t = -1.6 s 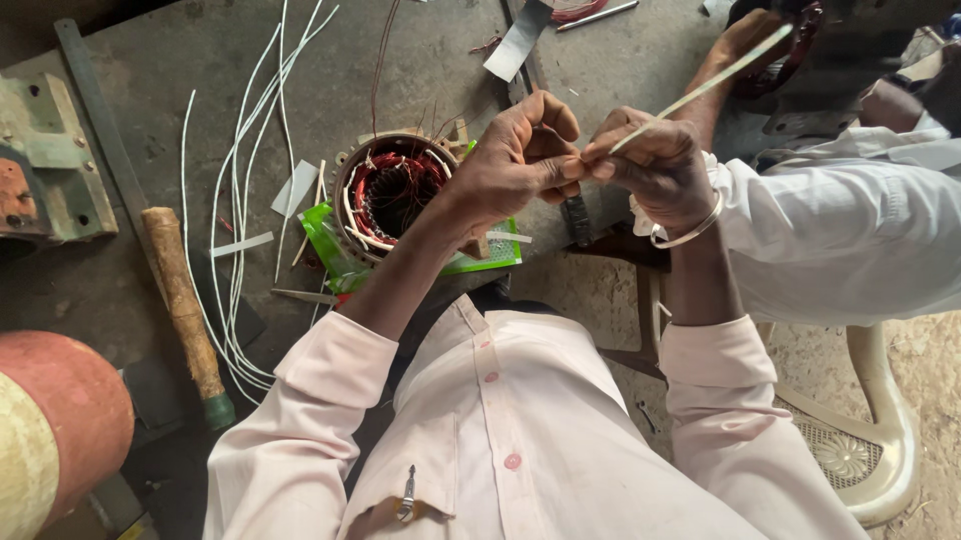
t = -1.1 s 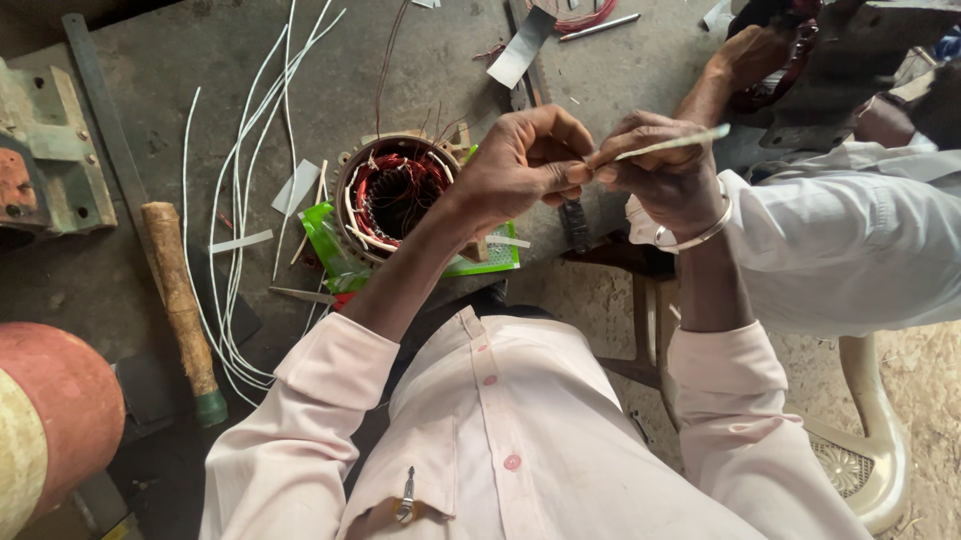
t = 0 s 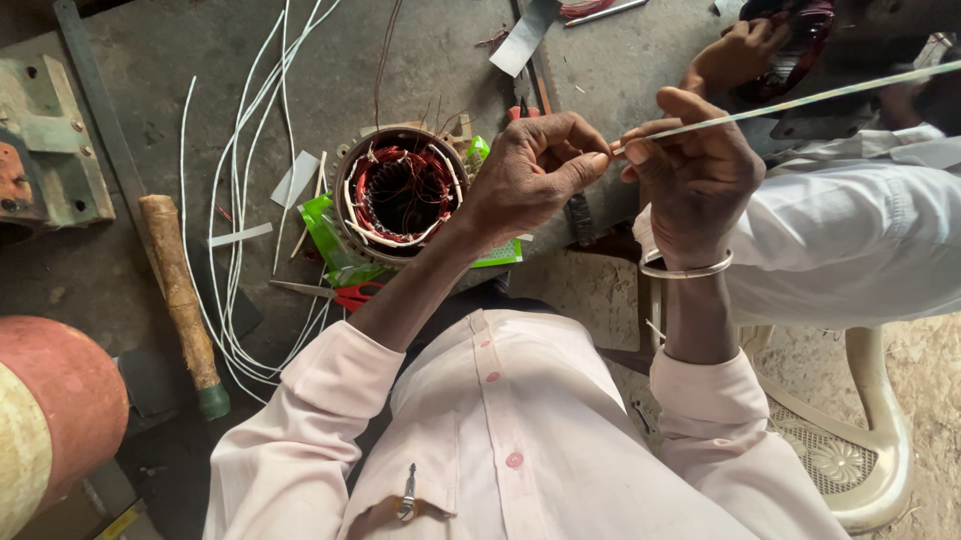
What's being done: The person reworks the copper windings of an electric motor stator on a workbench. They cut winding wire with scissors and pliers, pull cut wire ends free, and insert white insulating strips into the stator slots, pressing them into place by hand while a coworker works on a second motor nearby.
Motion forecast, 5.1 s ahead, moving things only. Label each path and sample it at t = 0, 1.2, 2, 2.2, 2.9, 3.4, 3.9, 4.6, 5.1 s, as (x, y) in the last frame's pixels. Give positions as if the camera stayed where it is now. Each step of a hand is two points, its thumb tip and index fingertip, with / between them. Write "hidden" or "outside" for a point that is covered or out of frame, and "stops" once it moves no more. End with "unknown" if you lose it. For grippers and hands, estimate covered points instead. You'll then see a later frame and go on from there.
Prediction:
white insulating sleeve: (788, 104) (777, 116) (678, 81) (674, 86) (649, 85) (579, 100) (543, 107) (496, 128) (496, 137)
left hand: (603, 160)/(605, 168) (603, 161)/(602, 154) (564, 165)/(566, 156) (554, 161)/(564, 152) (533, 176)/(536, 169) (493, 178)/(504, 166) (458, 182)/(463, 174) (410, 286)/(415, 270) (306, 369)/(301, 355)
right hand: (638, 147)/(670, 96) (614, 152)/(617, 143) (603, 124)/(603, 127) (571, 142)/(574, 143) (634, 84)/(605, 140) (564, 103)/(541, 150) (532, 114)/(515, 137) (528, 157)/(521, 143) (459, 315)/(463, 305)

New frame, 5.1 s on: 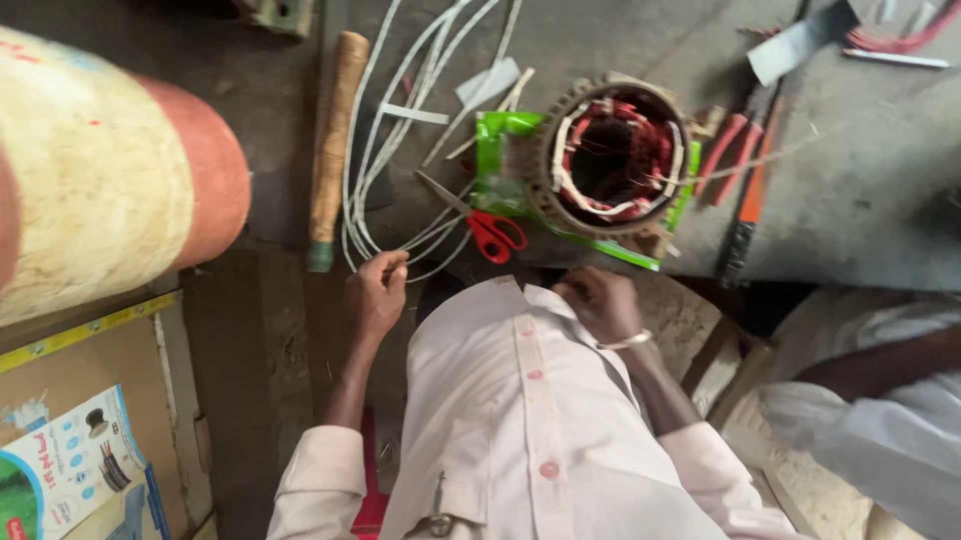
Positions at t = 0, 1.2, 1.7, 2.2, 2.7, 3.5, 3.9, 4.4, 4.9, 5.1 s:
red-handled scissors: (475, 219) (549, 277) (464, 208) (455, 197) (495, 224) stops
white insulating sleeve: (493, 63) (506, 41) (414, 175) (414, 206) (705, 276) outside outside outside outside outside
left hand: (403, 267)/(403, 252) (491, 95)/(491, 90) (417, 183)/(418, 184) (411, 189)/(409, 184) (580, 110)/(585, 95) outside outside outside outside/(762, 5) outside/(761, 8)
right hand: (562, 290)/(569, 281) (553, 303)/(559, 276) (476, 228)/(475, 212) (464, 222)/(463, 219) (636, 307)/(626, 292) (934, 155)/(936, 134) outside outside outside outside

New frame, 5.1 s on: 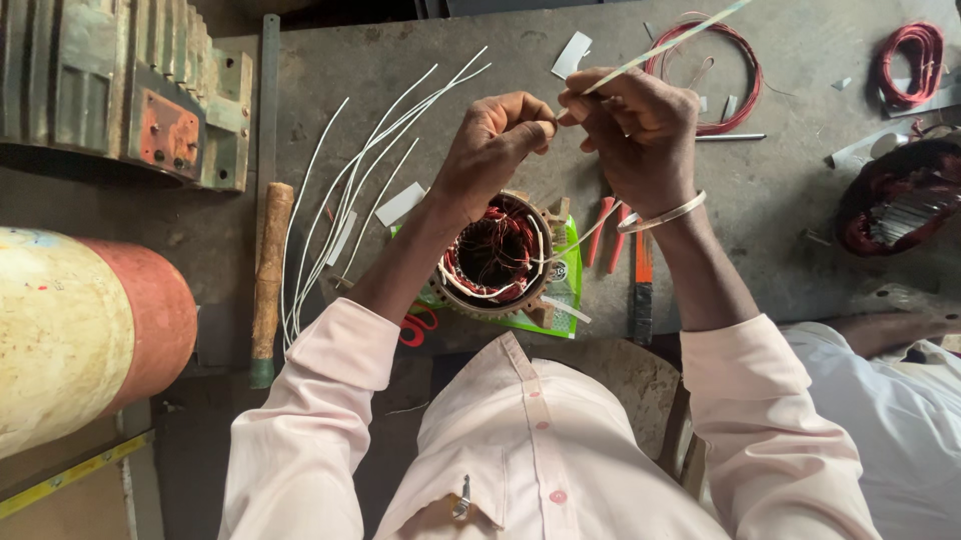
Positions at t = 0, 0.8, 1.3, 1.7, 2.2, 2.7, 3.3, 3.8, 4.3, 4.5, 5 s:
white insulating sleeve: (665, 45) (636, 61) (630, 53) (695, 27) (675, 75) (690, 39) (619, 63) (643, 63) (577, 97) (592, 98) (571, 124)
left hand: (548, 127)/(553, 133) (556, 137)/(556, 136) (558, 140)/(559, 134) (549, 143)/(550, 144) (542, 142)/(556, 139) (538, 138)/(550, 138) (528, 149)/(537, 147) (396, 148)/(473, 141) (511, 176)/(517, 171) (510, 182)/(512, 175) (496, 193)/(494, 190)
right hand: (574, 102)/(574, 85) (574, 112)/(575, 97) (575, 108)/(588, 84) (577, 97)/(595, 84) (549, 127)/(566, 122) (573, 108)/(575, 105) (537, 123)/(541, 136) (555, 110)/(559, 125) (519, 157)/(523, 164) (532, 138)/(533, 147) (522, 156)/(520, 165)

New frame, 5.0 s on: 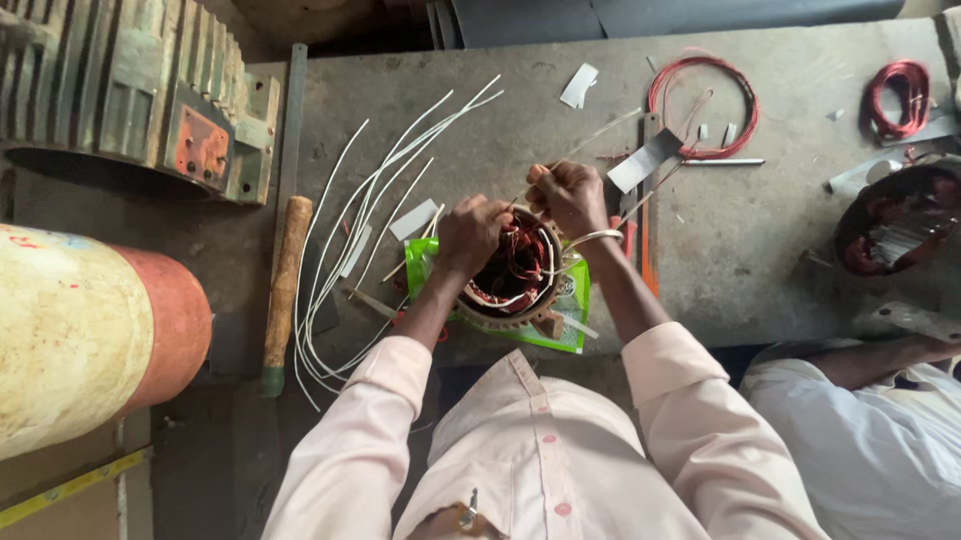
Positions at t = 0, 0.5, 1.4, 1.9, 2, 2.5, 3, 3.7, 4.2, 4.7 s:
white insulating sleeve: (625, 218) (625, 218) (625, 218) (625, 218) (625, 218) (625, 218) (625, 218) (625, 218) (625, 218) (566, 374)
white insulating sleeve: (581, 145) (572, 161) (528, 189) (541, 224) (544, 231) (558, 266) stops
green plastic packet: (521, 328) (521, 328) (521, 328) (521, 328) (521, 328) (521, 328) (521, 328) (525, 332) (497, 341) (501, 339)
left hand: (507, 212)/(505, 209) (507, 215)/(501, 204) (501, 217)/(494, 180) (390, 423)/(389, 415) (401, 423)/(402, 414) (461, 408)/(458, 410) (406, 425)/(405, 419) (432, 243)/(418, 230) (467, 187)/(453, 172) (538, 373)/(544, 349)
right hand: (533, 176)/(530, 185) (512, 199)/(513, 200) (624, 152)/(622, 141) (626, 382)/(626, 374) (608, 404)/(608, 396) (617, 419)/(617, 411) (636, 362)/(641, 351) (566, 232)/(565, 241) (552, 325)/(558, 305) (588, 411)/(591, 377)

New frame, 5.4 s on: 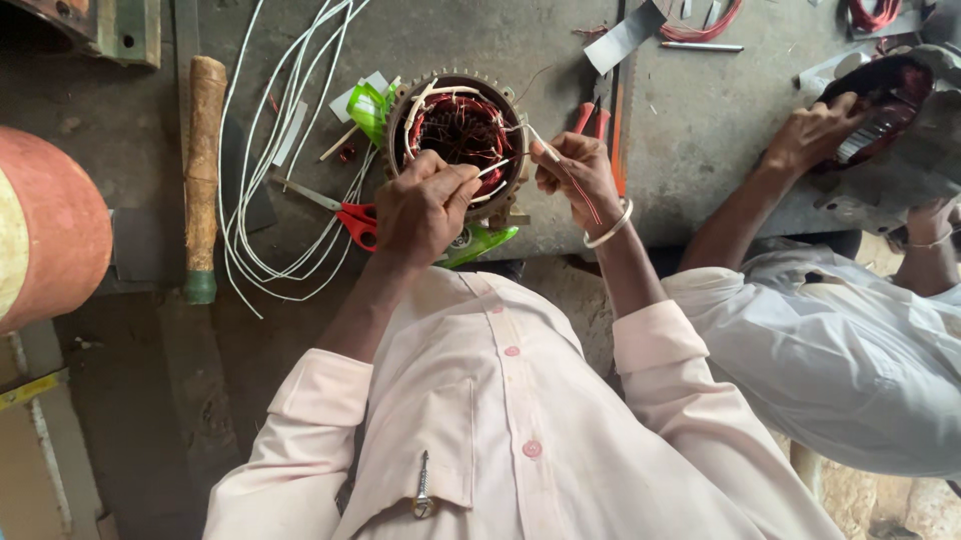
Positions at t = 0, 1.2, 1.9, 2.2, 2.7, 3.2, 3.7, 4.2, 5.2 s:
white insulating sleeve: (493, 168) (506, 129) (541, 152) (543, 151) (535, 155) (533, 155) (507, 163) (497, 167) (487, 176)
white insulating sleeve: (538, 139) (538, 139) (538, 139) (538, 139) (538, 139) (541, 131) (521, 129) (495, 123) (486, 121)
left hand: (477, 181)/(474, 170) (490, 159)/(485, 159) (475, 190)/(488, 179) (476, 188)/(482, 179) (484, 153)/(484, 161) (512, 117)/(506, 128) (491, 102)/(486, 85) (464, 144)/(490, 148) (441, 149)/(455, 153)
right hand: (537, 145)/(544, 163) (521, 156)/(519, 157) (568, 143)/(572, 142) (580, 140)/(588, 137) (567, 116)/(556, 131) (568, 120)/(546, 137) (531, 159)/(527, 152) (524, 150)/(525, 143) (522, 183)/(513, 172)

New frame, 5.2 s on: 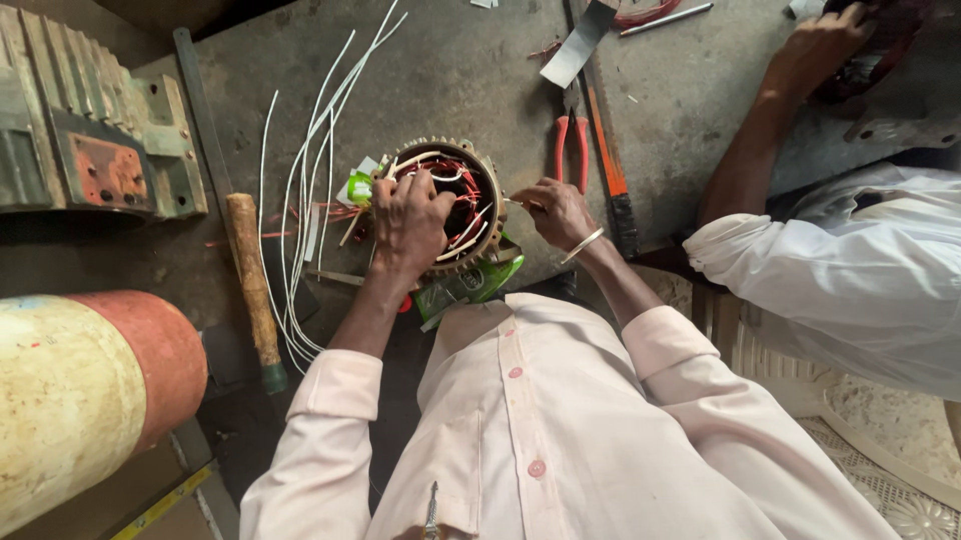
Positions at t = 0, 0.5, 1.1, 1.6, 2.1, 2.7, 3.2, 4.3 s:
white insulating sleeve: (490, 210) (488, 209) (492, 212) (488, 212) (481, 215) (495, 210) (469, 219) (468, 221)
left hand: (433, 204)/(447, 203) (436, 209)/(454, 205) (451, 213)/(454, 213) (443, 219)/(464, 210) (441, 222)/(467, 209) (457, 217)/(468, 211) (448, 219)/(463, 212) (427, 180)/(444, 177)
right hand: (525, 206)/(513, 199) (525, 208)/(512, 200) (532, 212)/(516, 207) (507, 206)/(504, 197) (501, 209)/(493, 194) (508, 206)/(491, 193) (498, 204)/(488, 199) (478, 196)/(467, 182)

